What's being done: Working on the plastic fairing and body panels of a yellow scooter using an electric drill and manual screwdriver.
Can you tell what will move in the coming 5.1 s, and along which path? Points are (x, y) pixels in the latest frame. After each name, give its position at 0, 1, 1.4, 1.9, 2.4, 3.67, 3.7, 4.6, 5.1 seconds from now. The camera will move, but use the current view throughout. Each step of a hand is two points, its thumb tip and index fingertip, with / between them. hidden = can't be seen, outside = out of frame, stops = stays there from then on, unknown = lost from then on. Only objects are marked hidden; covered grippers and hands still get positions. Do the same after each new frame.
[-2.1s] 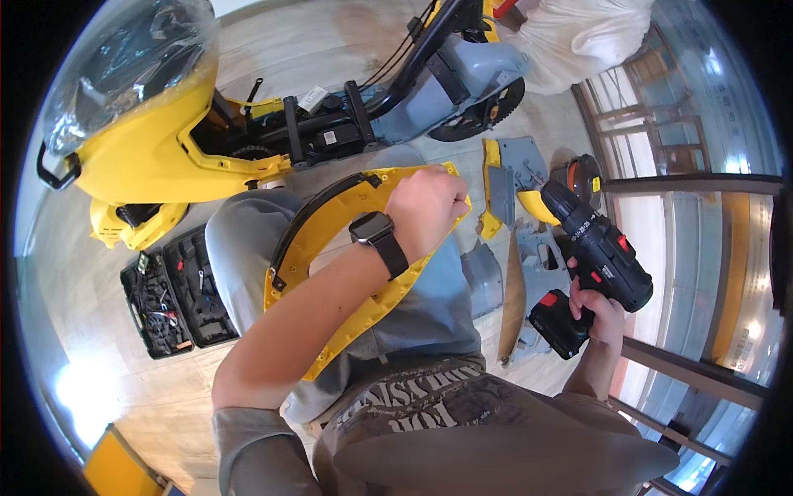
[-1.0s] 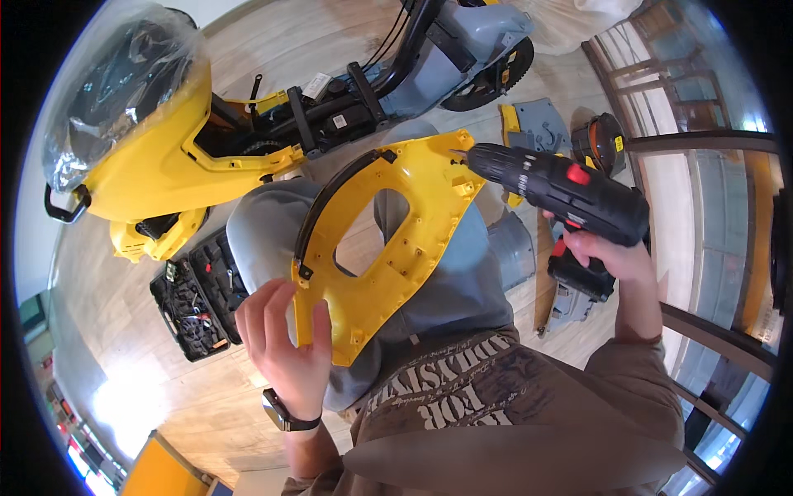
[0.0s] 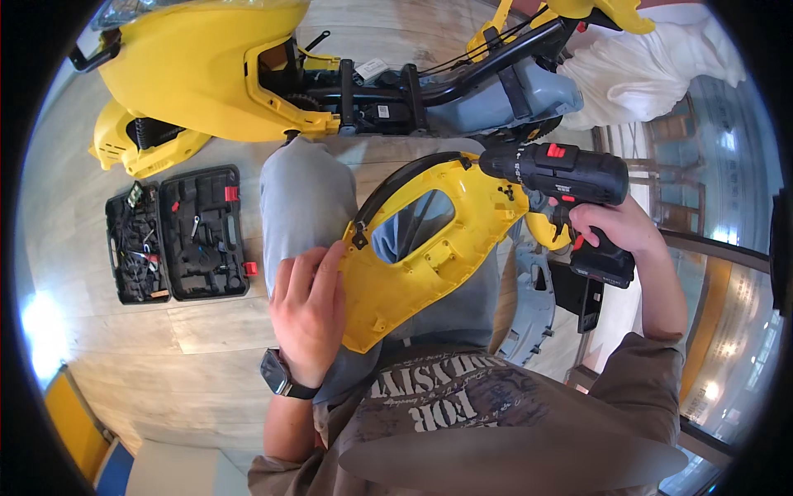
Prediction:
black cordless drill: (564, 176) (556, 166) (556, 164) (556, 166) (556, 166) (567, 179) (571, 182) (619, 262) (551, 232)
curved black trim strip: (399, 177) (393, 179) (390, 179) (390, 179) (441, 164) (441, 164) (441, 164) (441, 164) (454, 166)
left hand: (331, 277)/(338, 246) (329, 275)/(339, 247) (330, 279)/(338, 246) (329, 278)/(337, 246) (414, 200)/(427, 176) (458, 165)/(464, 159) (458, 164)/(465, 159) (504, 212)/(504, 200) (379, 231)/(376, 187)
right hand: (575, 221)/(554, 203) (575, 205)/(559, 193) (576, 200)/(562, 192) (575, 204)/(562, 192) (576, 209)/(557, 189) (584, 224)/(569, 191) (586, 227)/(571, 192) (610, 300)/(609, 267) (538, 249)/(551, 242)

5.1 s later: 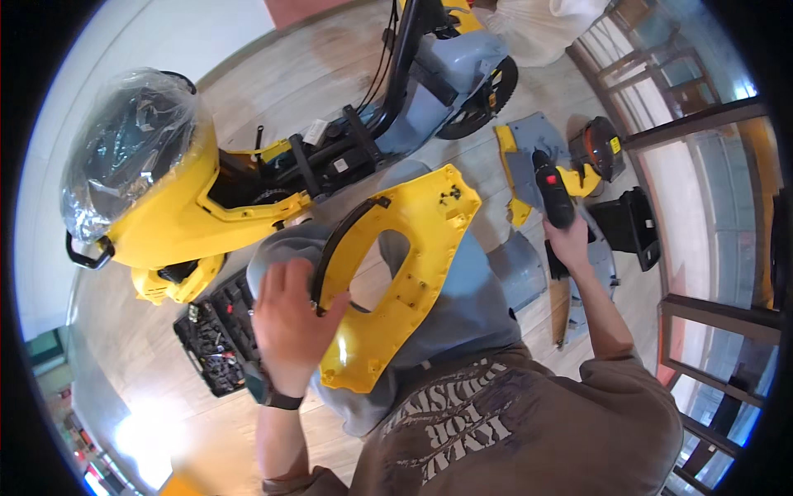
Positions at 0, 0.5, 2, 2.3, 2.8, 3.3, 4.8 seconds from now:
black cordless drill: (554, 193) (474, 234) (458, 239) (475, 244) stops
yellow fairing panel with oval opening: (396, 273) (396, 273) (396, 273) (394, 267) (391, 267) (486, 160) (538, 221)
curved black trim strip: (339, 234) (313, 243) (229, 355) (224, 348) (227, 352) (218, 339) (282, 293)
left hand: (334, 297)/(310, 270) (281, 300)/(274, 289) (251, 392)/(228, 381) (246, 386)/(226, 377) (244, 386)/(230, 376) (236, 374)/(218, 362) (284, 334)/(273, 331)
right hand: (545, 218)/(557, 204) (473, 250)/(484, 224) (452, 194)/(448, 208) (449, 178)/(448, 185) (456, 189)/(450, 191) (564, 201)/(551, 204) (546, 268)/(536, 273)

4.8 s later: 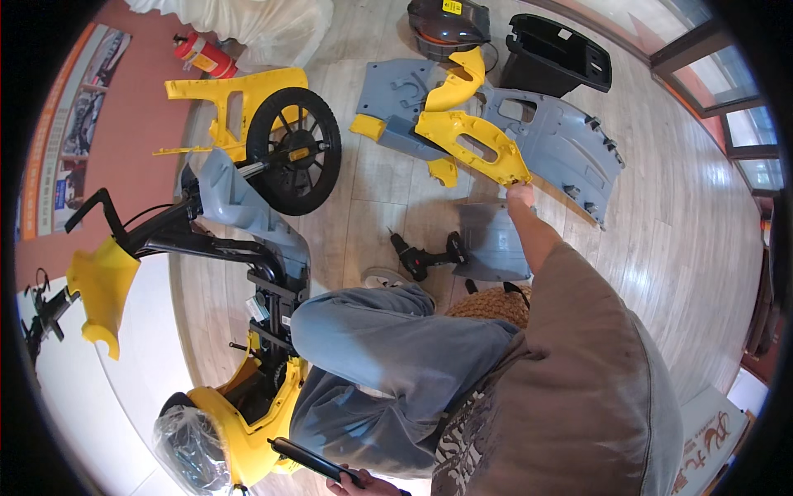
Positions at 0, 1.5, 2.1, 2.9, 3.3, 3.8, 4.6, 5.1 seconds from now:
yellow fairing panel with oval opening: (475, 148) (434, 133) (442, 118) (441, 112) (430, 135) (405, 153) (450, 128) (432, 135)
curved black trim strip: (315, 461) (274, 421) (307, 316) (311, 314) (302, 317) (279, 331) (282, 345) (280, 360)
left hand: (338, 474)/(335, 473) (312, 440)/(289, 431) (327, 349)/(308, 333) (328, 343)/(309, 325) (320, 350)/(300, 333) (322, 356)/(301, 347) (319, 363)/(304, 358) (320, 372)/(304, 369)
right hand: (523, 178)/(521, 188) (485, 169)/(474, 172) (479, 162)/(470, 164) (476, 153)/(466, 153) (478, 163)/(471, 166) (459, 182)/(451, 186) (488, 177)/(484, 177) (475, 177)/(476, 179)

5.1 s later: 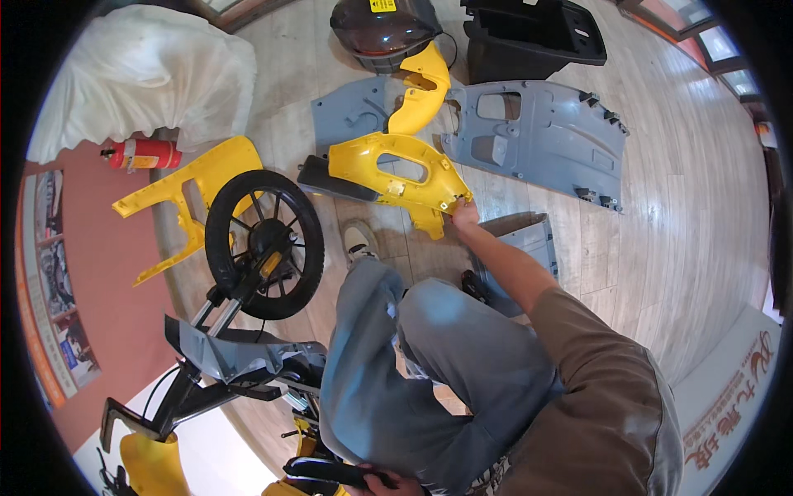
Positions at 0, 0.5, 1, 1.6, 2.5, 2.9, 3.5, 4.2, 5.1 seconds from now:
yellow fairing panel with oval opening: (399, 172) (351, 186) (380, 190) stops
curved black trim strip: (335, 471) hidden hidden hidden hidden hidden (361, 448) (493, 412) (478, 161)
left hand: (374, 470)/(359, 471) (374, 484)/(364, 489) (368, 483)/(357, 487) (375, 485)/(361, 490) outside (376, 490)/(369, 491) (388, 464)/(365, 459) (480, 459)/(468, 447) (430, 486)/outside
right hand: (459, 197)/(461, 197) (408, 203)/(405, 203) (440, 208)/(444, 209) (433, 203)/(438, 201) (417, 160)/(418, 158) (428, 164)/(429, 160) (432, 225)/(434, 219) (510, 369)/(502, 362) (489, 172)/(489, 172)

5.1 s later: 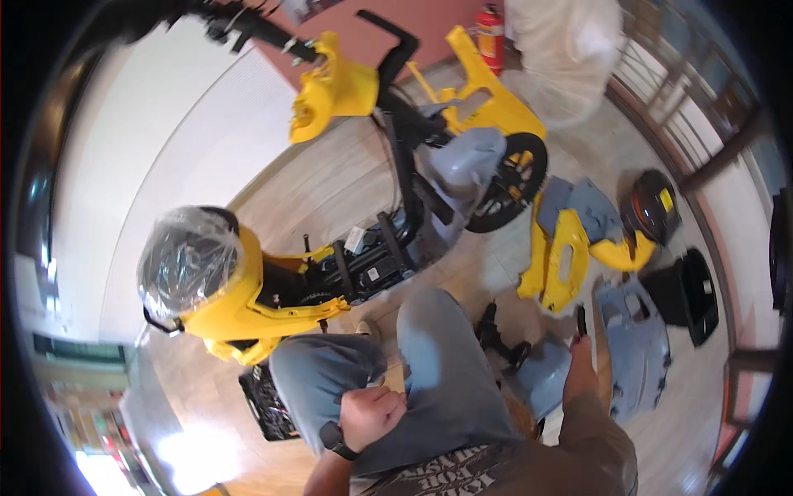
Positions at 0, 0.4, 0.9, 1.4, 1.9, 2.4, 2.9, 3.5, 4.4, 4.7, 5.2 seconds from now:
yellow steering column cowl: (332, 91) (332, 91) (332, 91) (334, 81) (343, 76) (334, 68) (336, 79) (352, 75) (310, 97) stops
left hand: (402, 398)/(387, 410) (361, 356)/(350, 369) (371, 265)/(363, 278) (373, 268)/(365, 280) (389, 268)/(381, 278) (394, 268)/(384, 277) (393, 276)/(386, 277) (388, 276)/(390, 278) (400, 285)/(404, 287) (415, 275)/(420, 274) (406, 261)/(412, 259)
right hand: (577, 334)/(576, 334) (579, 320)/(574, 318) (440, 181)/(439, 171) (351, 98)/(367, 77) (396, 87)/(392, 64) (378, 84)/(375, 58) (363, 95)/(378, 68) (388, 64)/(405, 56) (312, 188)/(314, 182) (332, 235)/(336, 229) (329, 234)/(342, 227)

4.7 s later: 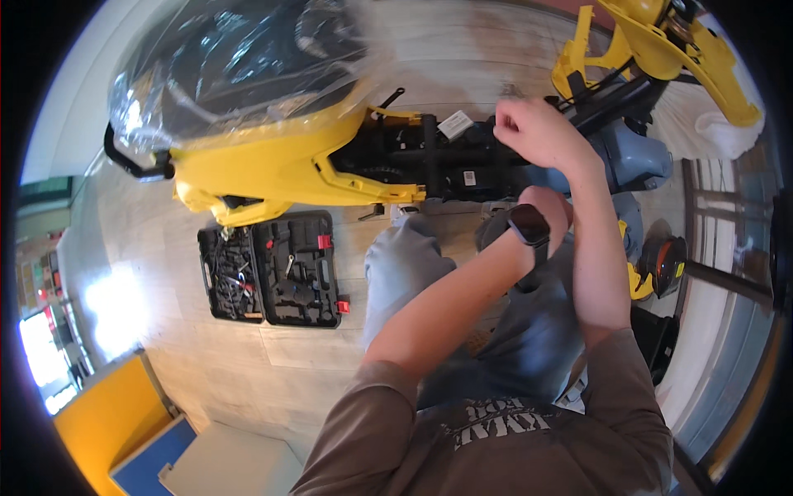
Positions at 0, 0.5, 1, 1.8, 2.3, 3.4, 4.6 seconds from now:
black cordless drill: hidden hidden hidden (506, 279) hidden hidden (604, 231)
left hand: (551, 223)/(551, 222) (555, 206)/(553, 204) (501, 195)/(503, 193) (473, 216)/(458, 209) (506, 233)/(502, 231) (532, 200)/(534, 188) (445, 165)/(431, 170)
right hand: (502, 129)/(508, 125) (552, 145)/(568, 150) (551, 309)/(554, 307) (508, 312)/(515, 298) (476, 307)/(480, 291) (602, 287)/(614, 275) (611, 264)/(599, 241)

